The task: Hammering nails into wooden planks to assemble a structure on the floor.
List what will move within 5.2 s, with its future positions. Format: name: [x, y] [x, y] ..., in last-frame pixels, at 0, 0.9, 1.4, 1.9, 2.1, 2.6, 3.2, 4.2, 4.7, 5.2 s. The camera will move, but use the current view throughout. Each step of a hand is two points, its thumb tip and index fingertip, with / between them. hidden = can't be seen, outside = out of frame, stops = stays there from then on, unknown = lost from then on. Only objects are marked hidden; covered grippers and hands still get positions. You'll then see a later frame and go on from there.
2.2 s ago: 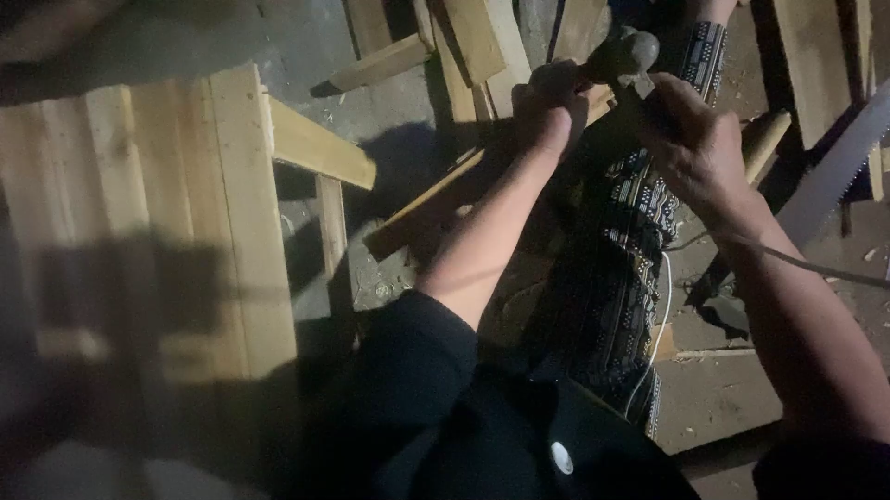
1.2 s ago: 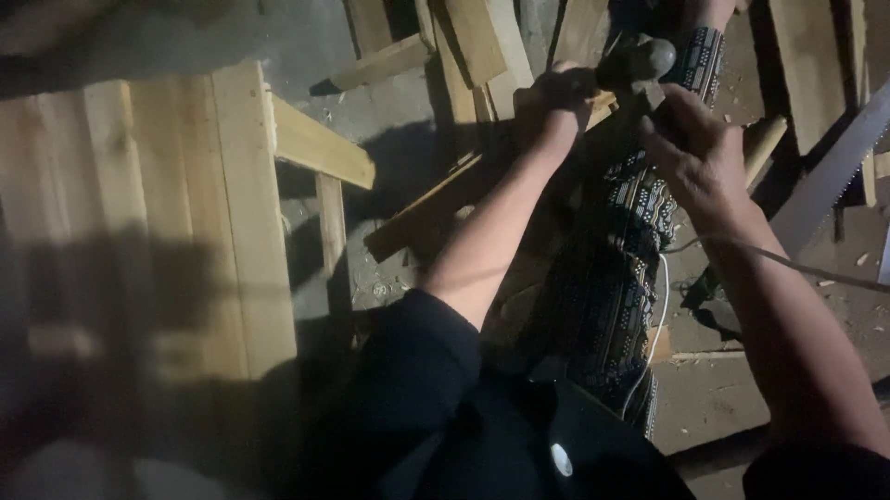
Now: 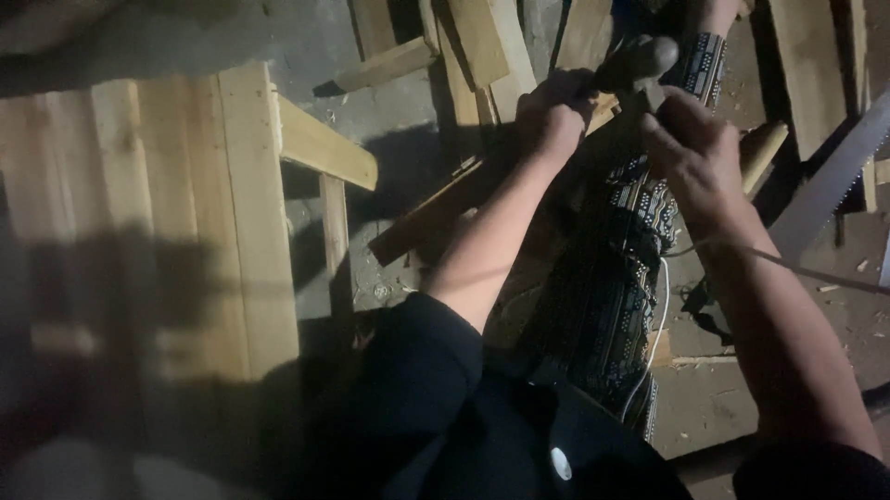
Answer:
hammer with wooden handle: [655, 106] [694, 100] [693, 103] [743, 264] [724, 287] [776, 196] [657, 109] [679, 93] [700, 99] [718, 119]
left hand: [588, 97]/[592, 78] [620, 108]/[596, 66] [609, 105]/[588, 71] [603, 87]/[592, 69] [593, 92]/[593, 76] [593, 96]/[589, 83] [568, 80]/[577, 83] [593, 96]/[584, 83] [592, 94]/[589, 84] [575, 103]/[568, 82]
right hand: [645, 122]/[639, 94] [682, 114]/[684, 81] [679, 123]/[680, 89] [746, 246]/[758, 232] [727, 271]/[724, 282] [771, 191]/[774, 163] [650, 124]/[664, 90] [662, 108]/[667, 70] [683, 118]/[690, 97] [702, 119]/[705, 88]

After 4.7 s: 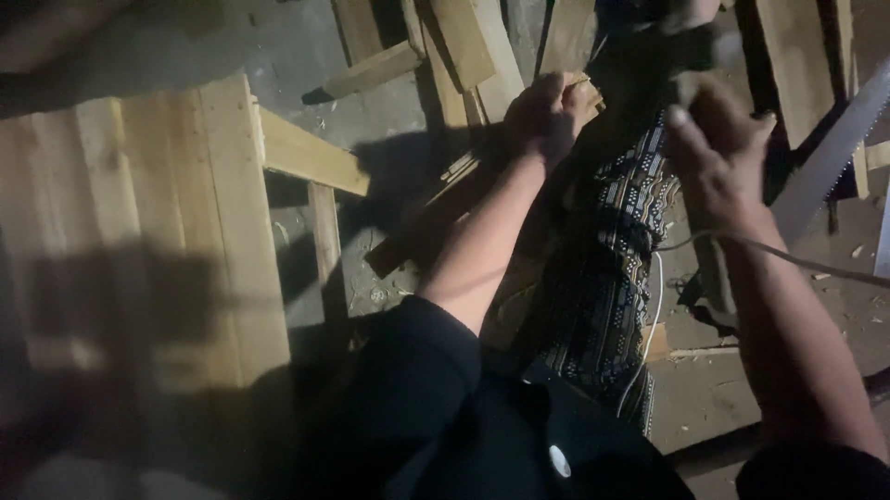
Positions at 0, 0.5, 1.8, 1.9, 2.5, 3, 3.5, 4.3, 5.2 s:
hammer with wooden handle: [687, 97] [706, 117] [676, 107] [663, 99] [674, 100] [682, 130] [680, 134] [706, 175] [683, 121]
left hand: [581, 93]/[577, 83] [564, 102]/[556, 81] [576, 117]/[559, 76] [580, 109]/[560, 70] [598, 103]/[577, 67] [598, 105]/[576, 73] [597, 107]/[572, 74] [570, 92]/[575, 57] [573, 79]/[574, 74]
right hand: [671, 117]/[677, 95] [690, 118]/[692, 85] [663, 116]/[662, 82] [652, 114]/[655, 83] [663, 112]/[660, 79] [669, 138]/[678, 94] [661, 145]/[669, 105] [699, 165]/[701, 134] [671, 117]/[663, 106]

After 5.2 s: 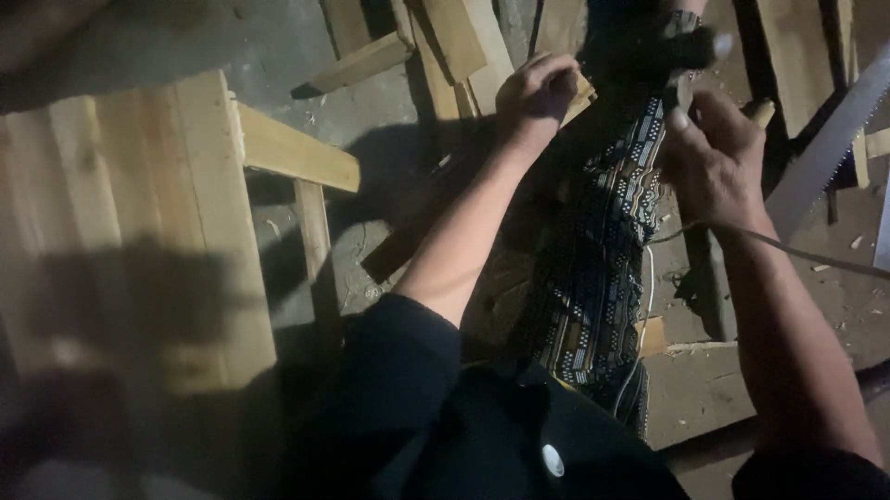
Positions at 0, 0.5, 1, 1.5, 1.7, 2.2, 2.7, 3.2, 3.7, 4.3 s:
hammer with wooden handle: [687, 118] [646, 84] [641, 86] [639, 89] [653, 79] [648, 80] [688, 82] [649, 100] [645, 97] [682, 95]
left hand: [575, 72]/[576, 68] [554, 96]/[561, 77] [570, 92]/[569, 69] [570, 93]/[569, 70] [571, 85]/[571, 74] [558, 98]/[564, 89] [571, 86]/[569, 80] [573, 86]/[574, 72] [572, 94]/[570, 66] [574, 89]/[575, 74]
right hand: [675, 114]/[668, 101] [635, 89]/[634, 72] [632, 95]/[625, 85] [628, 98]/[626, 106] [638, 85]/[634, 65] [637, 89]/[637, 66] [671, 84]/[664, 65] [636, 103]/[629, 106] [636, 105]/[630, 96] [670, 99]/[667, 69]

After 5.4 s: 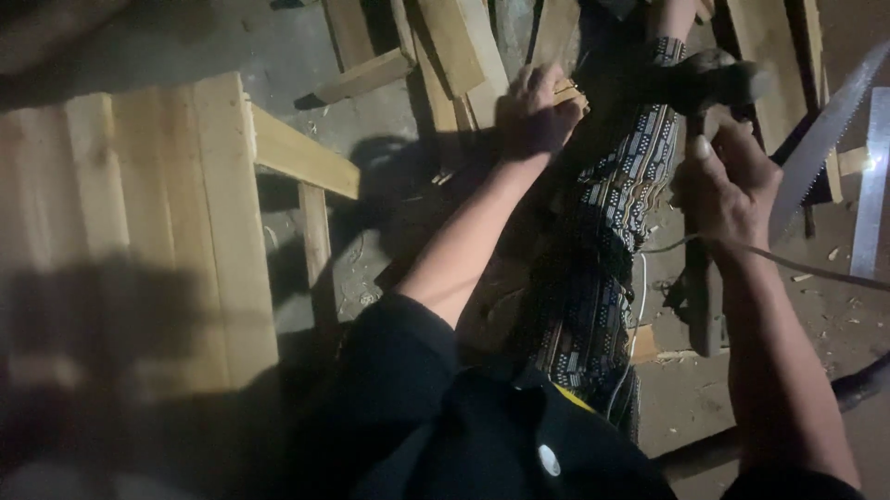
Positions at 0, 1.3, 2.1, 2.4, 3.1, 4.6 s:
hammer with wooden handle: [704, 160] [665, 114] [646, 123] [644, 125] [735, 250] hidden
short thin wooden slat: [565, 97] [580, 109] [585, 114] [582, 112] [579, 98] [589, 205]
left hand: [583, 98]/[558, 73] [582, 107]/[578, 88] [587, 107]/[580, 91] [579, 97]/[573, 92] [584, 117]/[576, 80] [594, 257]/[592, 162]
right hand: [698, 145]/[701, 114] [653, 116]/[646, 101] [640, 132]/[633, 111] [635, 138]/[639, 108] [723, 248]/[738, 240] [723, 167]/[715, 139]

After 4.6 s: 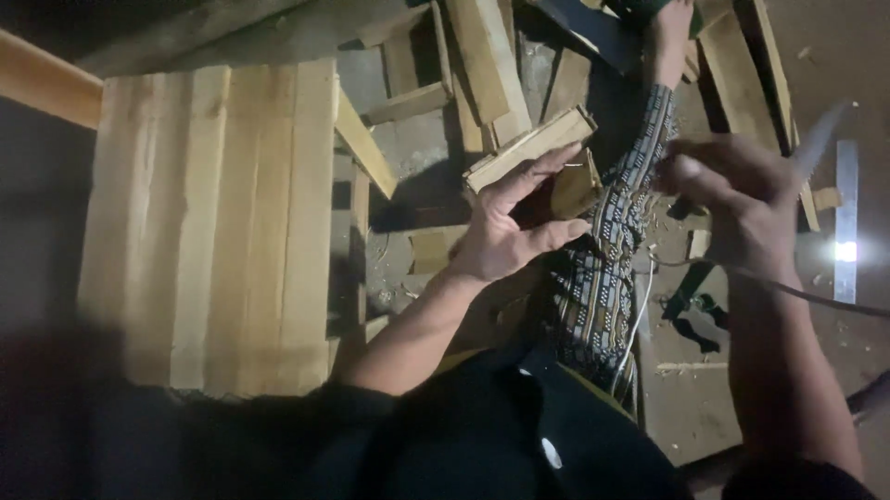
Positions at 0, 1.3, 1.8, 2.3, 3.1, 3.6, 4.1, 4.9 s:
hammer with wooden handle: hidden hidden hidden hidden [654, 308] [650, 303] [655, 287] [710, 273]
short thin wooden slat: [573, 189] [584, 226] [587, 192] [565, 187] [561, 120] [556, 122] [539, 145] [537, 142]
left hand: [579, 236]/[574, 152] [568, 224]/[573, 211] [566, 208]/[570, 190] [572, 224]/[557, 156] [564, 137]/[554, 106] [555, 170]/[542, 104] [518, 172]/[528, 123] [550, 155]/[542, 120]
right hand: [683, 166]/[677, 146] [606, 231]/[606, 211] [617, 197]/[622, 187] [596, 170]/[595, 164] [652, 321]/[663, 301] [645, 305]/[651, 297] [648, 293]/[652, 280] [708, 283]/[728, 273]

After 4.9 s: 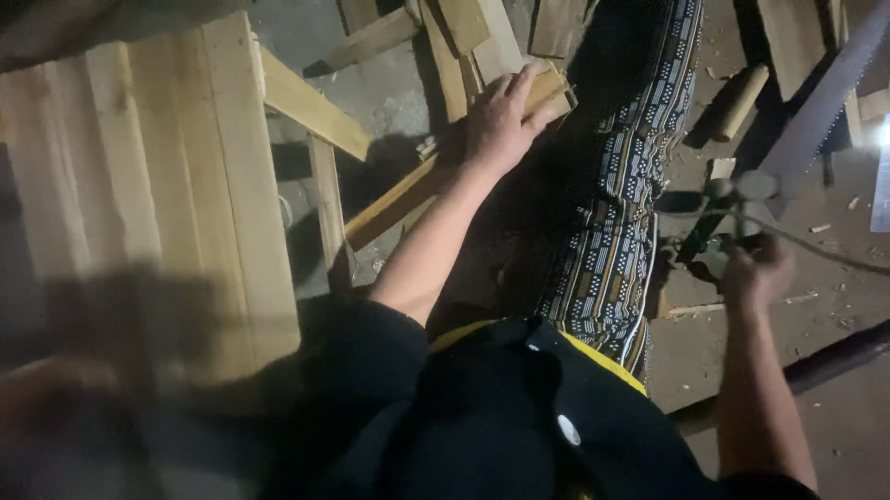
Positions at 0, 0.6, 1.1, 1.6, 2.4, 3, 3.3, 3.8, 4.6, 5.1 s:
hammer with wooden handle: [734, 229] [793, 103] [623, 90] [617, 87] [628, 96] [611, 99] [618, 97] [633, 105] [640, 90] [649, 86]
short thin wooden slat: [535, 92] [544, 94] [545, 98] [542, 101] [546, 97] [555, 107] [557, 104] [560, 103] [556, 101] [551, 99]
left hand: [551, 107]/[541, 65] [565, 105]/[550, 72] [552, 122]/[538, 80] [556, 118]/[543, 83] [551, 91]/[545, 74] [549, 99]/[545, 86] [544, 101]/[546, 81] [559, 93]/[558, 82] stops
right hand: [731, 241]/[755, 229] [763, 113]/[793, 81] [621, 110]/[623, 67] [606, 99]/[609, 58] [627, 125]/[624, 72] [605, 119]/[604, 77] [607, 114]/[601, 79] [624, 128]/[620, 85] [628, 104]/[641, 59] [636, 99]/[631, 71]

